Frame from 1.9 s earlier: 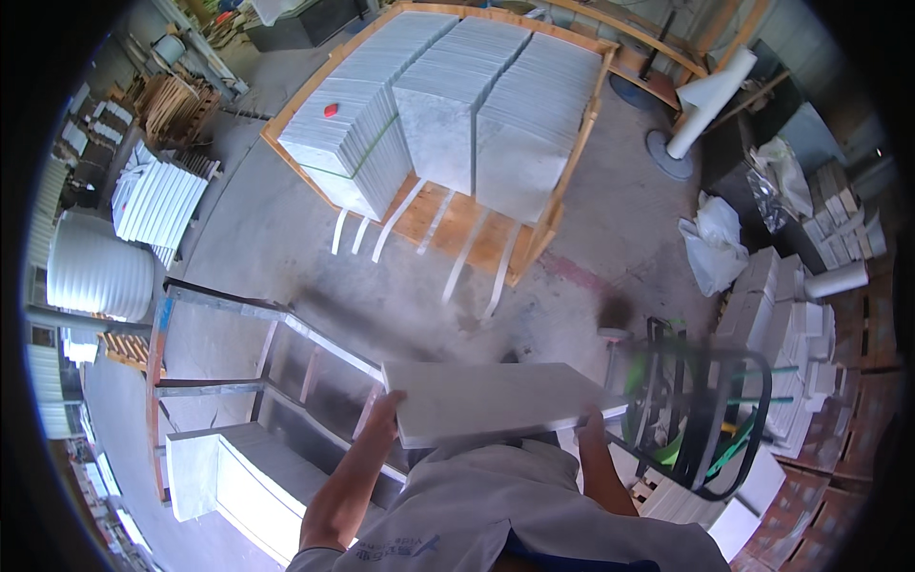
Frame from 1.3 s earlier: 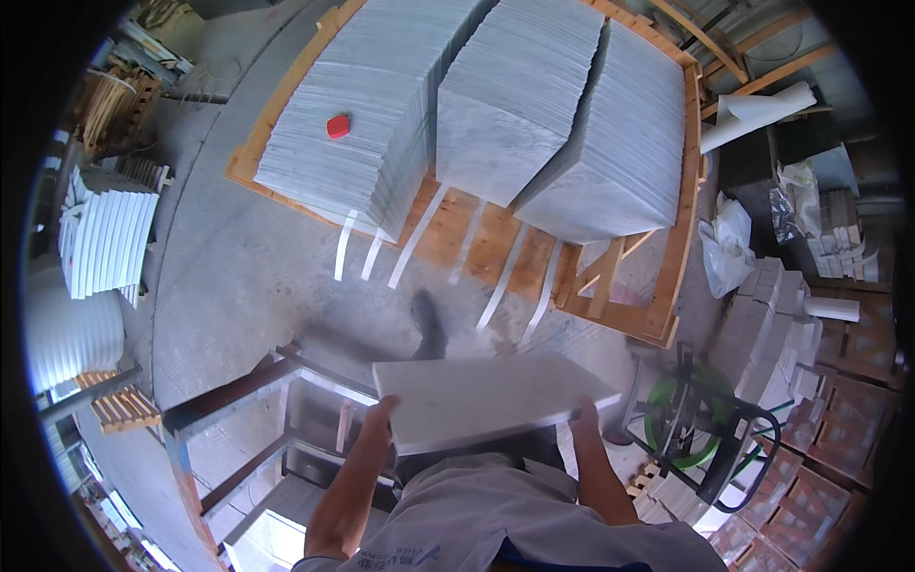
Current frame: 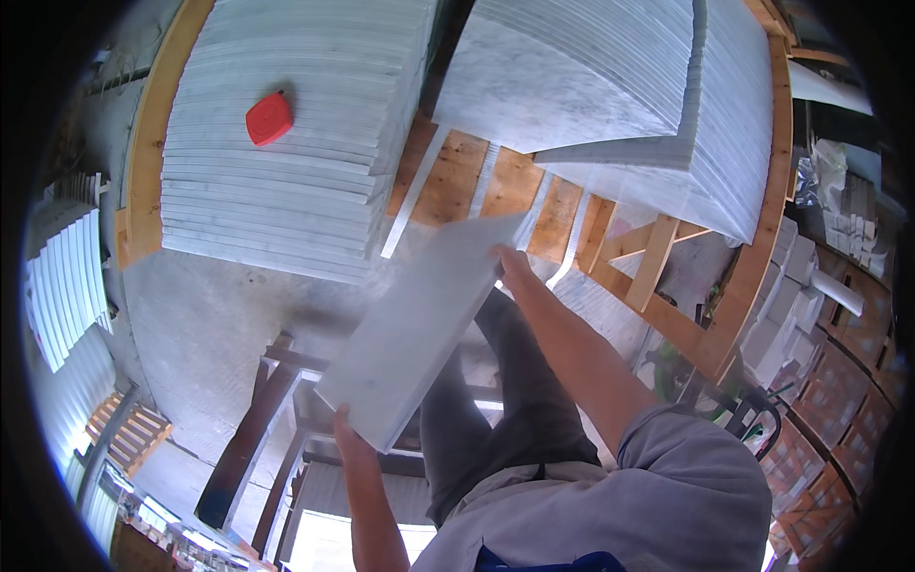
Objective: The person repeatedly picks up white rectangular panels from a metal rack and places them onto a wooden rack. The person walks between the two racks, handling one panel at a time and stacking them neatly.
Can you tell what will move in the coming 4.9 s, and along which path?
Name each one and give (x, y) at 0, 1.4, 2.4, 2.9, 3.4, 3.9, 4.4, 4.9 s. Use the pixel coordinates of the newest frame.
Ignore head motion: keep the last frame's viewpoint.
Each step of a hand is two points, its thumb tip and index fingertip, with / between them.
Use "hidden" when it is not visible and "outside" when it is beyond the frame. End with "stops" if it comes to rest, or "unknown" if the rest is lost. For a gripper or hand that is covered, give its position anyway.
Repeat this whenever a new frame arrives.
white rectangular stone panel: (415, 326) (515, 281) (487, 217) (476, 198) (477, 198) (483, 164) (485, 105) (512, 125)
left hand: (344, 403)/(353, 389) (460, 328)/(461, 323) (416, 211)/(417, 206) (395, 165)/(399, 167) (405, 151)/(411, 158) (442, 79)/(458, 94) (449, 36)/(408, 48) (422, 42)/(395, 43)
right hand: (492, 247)/(494, 250) (615, 280)/(603, 283) (597, 233)/(581, 234) (581, 218)/(566, 217) (593, 211)/(578, 212) (589, 183)/(575, 178) (557, 231)/(530, 233) (563, 238)/(548, 240)

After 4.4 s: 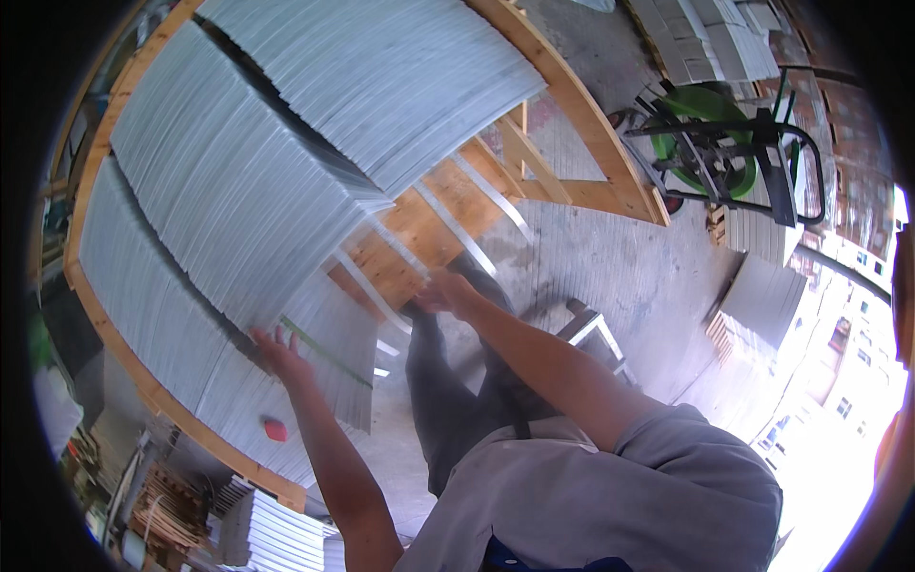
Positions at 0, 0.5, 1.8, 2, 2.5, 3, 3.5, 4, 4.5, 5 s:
white rectangular stone panel: (317, 272) (340, 253) stops
left hand: (257, 332)/(260, 332) (258, 333)/(254, 330) (366, 348)/(369, 345) (433, 409)/(435, 408) (461, 420)/(462, 413) (544, 425)/(549, 421) (590, 412)/(591, 402) (635, 367)/(633, 357) (695, 311)/(690, 303) (714, 267)/(708, 261)
right hand: (431, 271)/(426, 284) (443, 262)/(441, 270) (410, 247)/(415, 244) (495, 276)/(498, 274) (495, 254)/(500, 256) (519, 319)/(522, 316) (499, 317)/(491, 310) (489, 382)/(490, 372) (575, 359)/(567, 347) (639, 378)/(637, 372)

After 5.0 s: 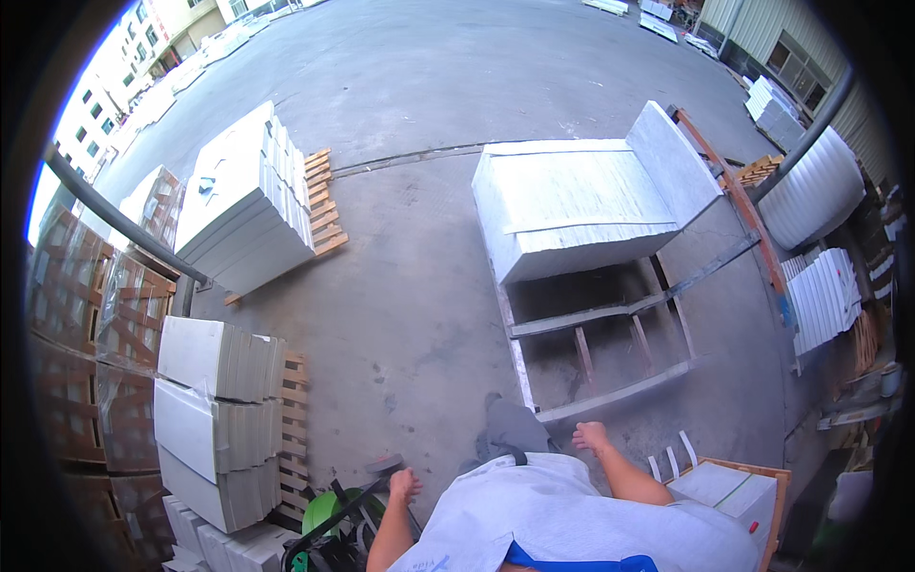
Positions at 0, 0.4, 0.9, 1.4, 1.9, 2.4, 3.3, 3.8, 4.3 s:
left hand: (411, 470)/(415, 474) (402, 436)/(396, 438) (359, 347)/(363, 355) (342, 214)/(342, 222) (370, 162)/(370, 169) (385, 121)/(384, 129) (463, 84)/(459, 89) (520, 85)/(516, 90) (585, 95)/(581, 101)
right hand: (579, 426)/(576, 431) (546, 363)/(544, 368) (514, 281)/(514, 287) (479, 267)/(478, 276) (483, 190)/(481, 196) (486, 154)/(481, 159) (502, 145)/(499, 146) (535, 141)/(533, 139) (507, 128)/(503, 129)

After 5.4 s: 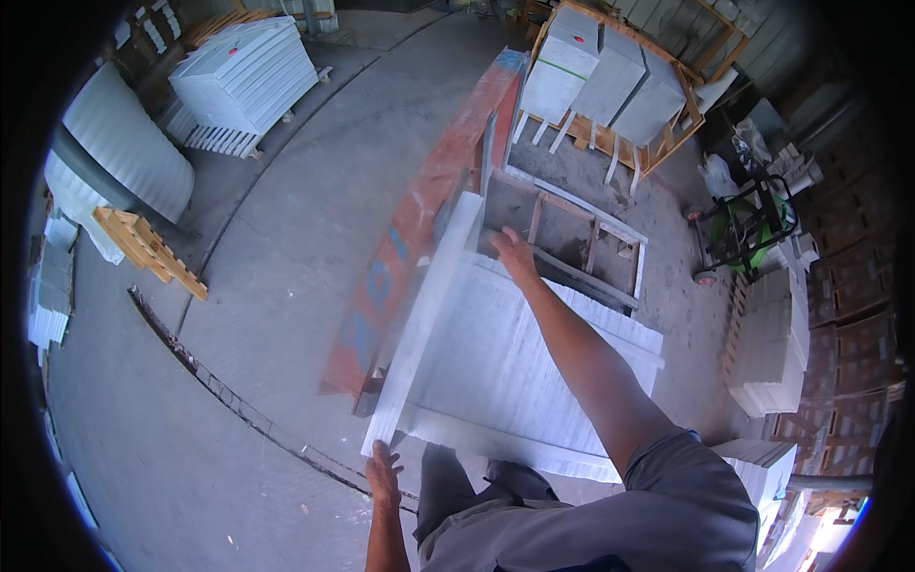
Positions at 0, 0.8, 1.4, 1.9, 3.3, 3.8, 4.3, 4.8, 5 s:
right hand: (494, 237)/(501, 230) (471, 205)/(477, 203) stops

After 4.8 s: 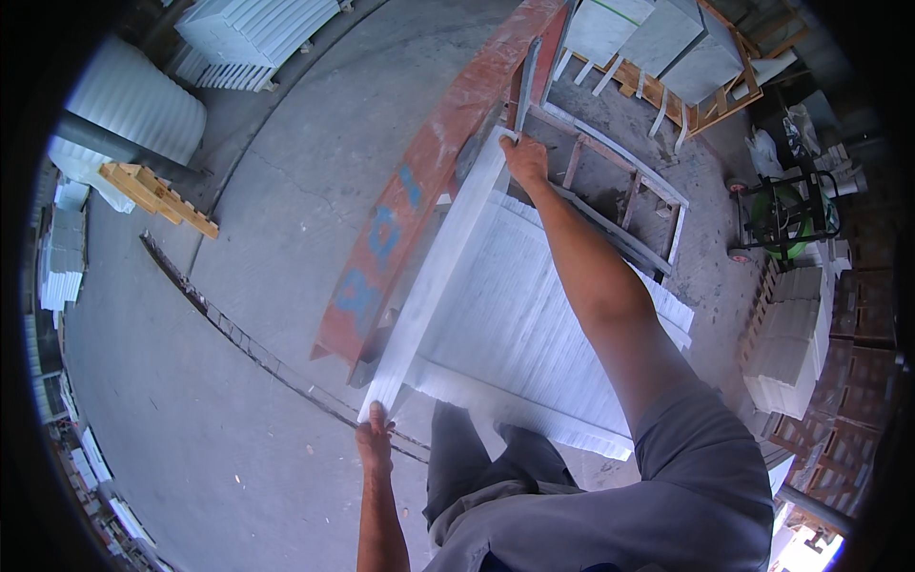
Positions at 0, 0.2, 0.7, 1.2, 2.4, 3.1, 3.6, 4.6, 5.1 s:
white rectangular stone panel: (442, 272) (441, 271) (442, 272) (440, 273) (500, 300) (483, 297) (484, 295) (543, 450) (567, 510)
left hand: (374, 406)/(382, 413) (372, 405)/(385, 414) (372, 405)/(381, 429) (375, 406)/(379, 429) (371, 407)/(380, 425) (401, 426)/(433, 429) (418, 405)/(430, 405) (412, 463)/(416, 460) (525, 457)/(517, 456)
right hand: (502, 137)/(517, 141) (499, 139)/(512, 140) (494, 144)/(514, 137) (496, 145)/(510, 137) (564, 182)/(572, 173) (519, 205)/(536, 203) (519, 205)/(528, 210) (625, 445)/(621, 443) (599, 550)/(597, 547)

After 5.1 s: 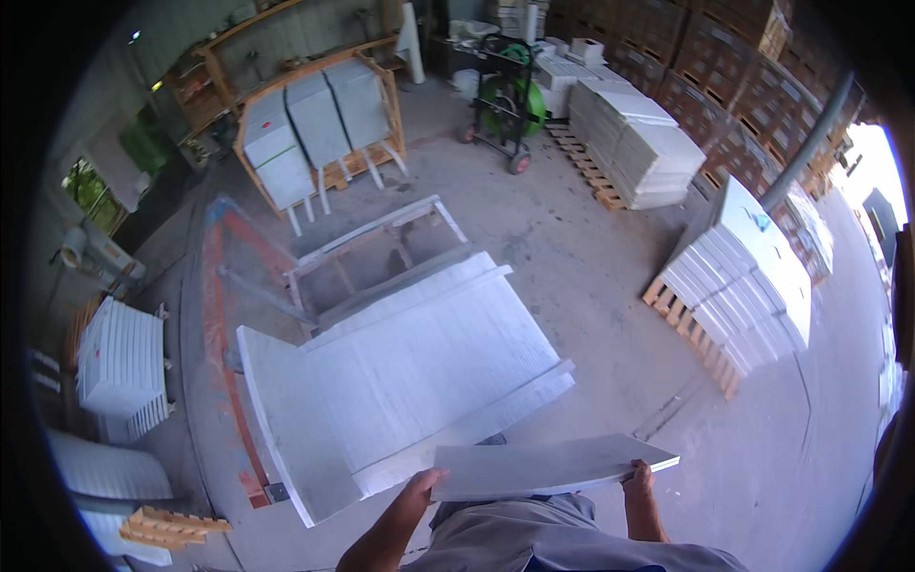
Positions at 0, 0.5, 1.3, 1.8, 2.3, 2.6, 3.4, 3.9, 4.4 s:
white rectangular stone panel: (543, 468) (587, 475) (659, 364) (646, 275) (605, 210) (568, 182) (490, 135) (445, 131) (393, 127)
left hand: (444, 469)/(447, 474) (514, 429)/(514, 434) (604, 333)/(601, 341) (596, 257)/(593, 267) (565, 216)/(567, 223) (529, 187)/(532, 190) (478, 152)/(481, 159) (437, 151)/(441, 157) (385, 129)/(389, 135)
right hand: (637, 458)/(634, 456) (652, 508)/(651, 509) (721, 388)/(708, 389) (694, 294)/(695, 294) (649, 213)/(648, 207) (611, 172)/(609, 173) (504, 118)/(504, 121) (458, 115)/(454, 115) (409, 119)/(402, 120)

